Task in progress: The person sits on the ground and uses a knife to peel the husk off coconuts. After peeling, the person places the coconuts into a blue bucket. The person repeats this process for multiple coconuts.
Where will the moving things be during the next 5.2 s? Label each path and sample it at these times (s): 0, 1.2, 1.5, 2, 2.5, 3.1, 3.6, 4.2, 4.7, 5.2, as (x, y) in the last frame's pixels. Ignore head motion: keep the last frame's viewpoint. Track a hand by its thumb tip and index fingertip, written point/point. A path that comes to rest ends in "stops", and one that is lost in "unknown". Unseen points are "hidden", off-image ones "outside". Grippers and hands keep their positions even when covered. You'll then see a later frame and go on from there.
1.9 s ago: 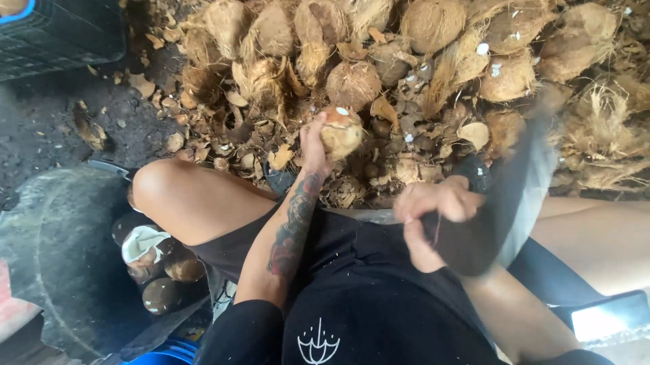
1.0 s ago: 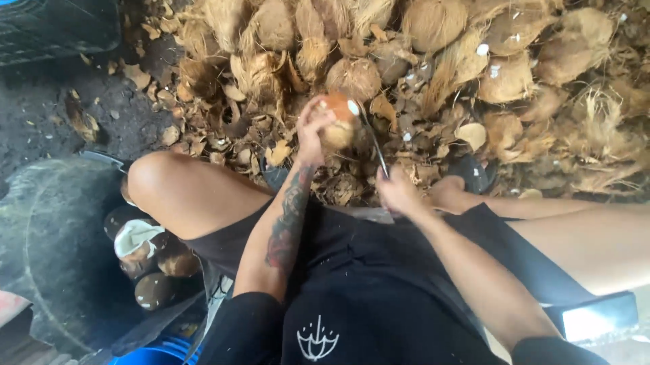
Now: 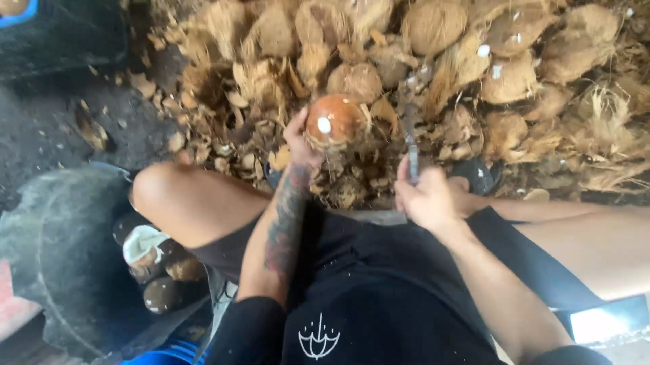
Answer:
orange-brown shelled coconut: (336, 123) (333, 132) (341, 134) (343, 127) (344, 134) (339, 136) (338, 137) (350, 146) (346, 133) (348, 134)
curved machete knife: (411, 142) (431, 142) (381, 168) (377, 151) (523, 262) (473, 231) (515, 197) (516, 180) (439, 149) (420, 146)
left hand: (307, 112)/(330, 109) (297, 109)/(328, 108) (333, 111)/(342, 117) (336, 108)/(338, 117) (334, 111)/(346, 116) (322, 111)/(339, 116) (324, 114)/(340, 119) (343, 126)/(341, 129) (325, 115)/(341, 111) (328, 122)/(347, 110)
right hand: (400, 176)/(400, 212) (396, 178)/(396, 215) (387, 193)/(393, 186) (382, 190)/(387, 205) (411, 204)/(412, 214) (391, 200)/(394, 205) (400, 196)/(407, 209) (411, 195)/(412, 210) (408, 192)/(409, 201) (402, 185)/(404, 220)

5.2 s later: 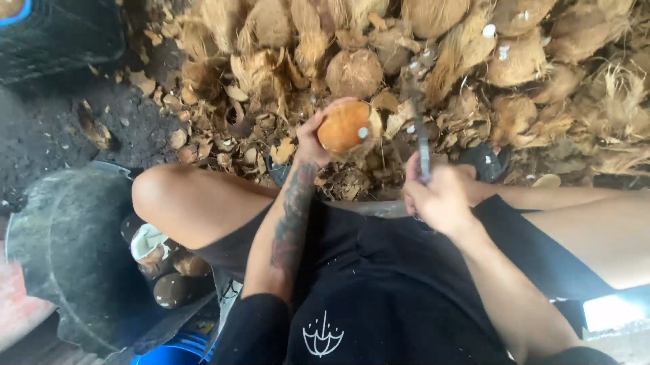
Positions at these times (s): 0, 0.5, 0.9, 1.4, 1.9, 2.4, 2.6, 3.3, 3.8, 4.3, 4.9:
orange-brown shelled coconut: (347, 128) (344, 135) (339, 127) (340, 132) (340, 134) (337, 129) (338, 127) (341, 127) (342, 132) (342, 133) (334, 116)
curved machete knife: (420, 137) (398, 163) (381, 161) (376, 154) (486, 255) (536, 212) (375, 160) (393, 161) (382, 163) (485, 207) (362, 166)
left hand: (326, 116)/(345, 103) (322, 107)/(343, 104) (319, 106)/(338, 108) (326, 108)/(343, 112) (324, 111)/(341, 113) (321, 106)/(339, 111) (319, 107)/(333, 106) (315, 102)/(338, 100) (327, 107)/(342, 104) (331, 107)/(339, 110) (310, 94)/(329, 91)
right hand: (403, 177)/(406, 214) (396, 191)/(401, 201) (385, 195)/(391, 201) (391, 190)/(400, 205) (391, 200)/(393, 196) (401, 196)/(405, 208) (376, 193)/(380, 204) (389, 186)/(391, 202) (386, 190)/(393, 203) (392, 199)/(397, 198) (355, 207)/(362, 199)

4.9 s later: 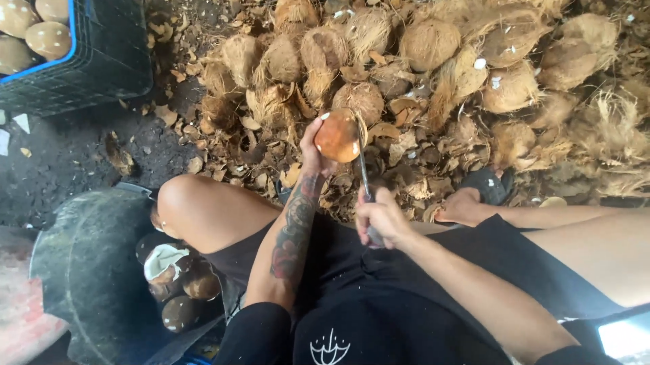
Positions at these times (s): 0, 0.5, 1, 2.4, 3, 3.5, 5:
orange-brown shelled coconut: (339, 136) (341, 146) (341, 159) (351, 147) (350, 150) (349, 150) (314, 122)
curved machete knife: (365, 180) (480, 221) (431, 151) (387, 167) (380, 187) (369, 173) (371, 166)
left hand: (317, 117)/(334, 114) (320, 125)/(337, 124) (321, 133)/(339, 132) (340, 125)/(355, 127) (339, 125)/(357, 131) (332, 124)/(352, 128) (277, 117)/(290, 100)
right hand: (359, 220)/(366, 212) (403, 206)/(408, 198) (407, 197)/(408, 203) (396, 206)/(399, 182) (388, 214)/(396, 194) (393, 200)/(391, 183) (299, 136)/(318, 95)

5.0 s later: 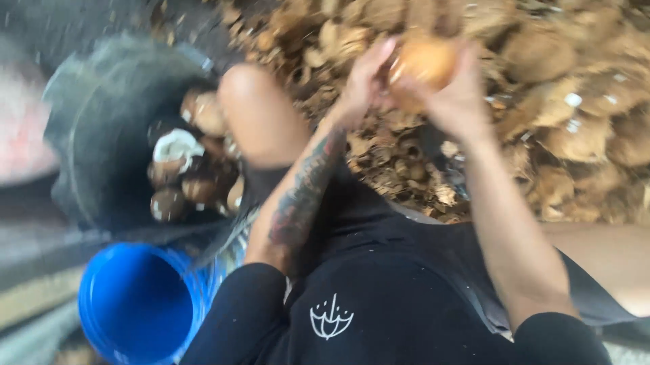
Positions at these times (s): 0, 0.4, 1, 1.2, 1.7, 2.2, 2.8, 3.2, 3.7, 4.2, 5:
orange-brown shelled coconut: (422, 71) (234, 61) (194, 203) (217, 217) (214, 211) stops
curved machete knife: (437, 152) (437, 152) (437, 152) (437, 152) (437, 152) (437, 152) (432, 144) (515, 134) outside outside (611, 84)
left hand: (391, 47)/(405, 39) (141, 99)/(183, 93) (153, 238)/(160, 231) (153, 244)/(161, 237) (134, 218)/(138, 209) (272, 3)/(256, 27) (391, 81)/(393, 82) (411, 74)/(412, 65) (456, 113)/(466, 45) (429, 99)/(450, 65) (437, 114)/(447, 66)
right hand: (399, 78)/(438, 46) (222, 83)/(231, 62) (205, 213)/(190, 192) (225, 212)/(220, 205) (183, 167)/(183, 177) (468, 5)/(458, 11) (445, 196)/(453, 182) (534, 190)/(522, 185) (601, 120)/(609, 131) (609, 107)/(611, 111) (529, 115)/(545, 120)

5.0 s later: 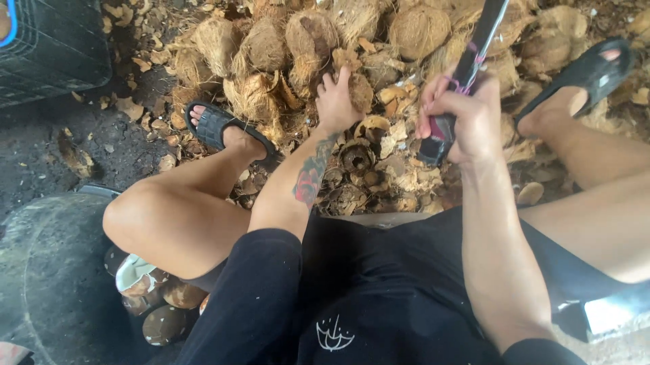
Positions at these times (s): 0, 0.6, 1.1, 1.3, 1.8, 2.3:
curved machete knife: (470, 66) (436, 75) (442, 85) (440, 82) (374, 146) (504, 198)
round fibrous brown coconut: (350, 95) (349, 96) (349, 97) (352, 101) (338, 127) (345, 138)
left hand: (363, 116)/(348, 72) (363, 119)/(343, 75) (362, 110)/(333, 69) (318, 86)/(324, 72) (326, 108)/(317, 109) (324, 116)/(338, 122)
right hand: (427, 106)/(442, 106) (404, 138)/(411, 138) (418, 150)/(415, 156) (415, 152)/(417, 160) (378, 180)/(379, 183) (402, 176)/(400, 180)

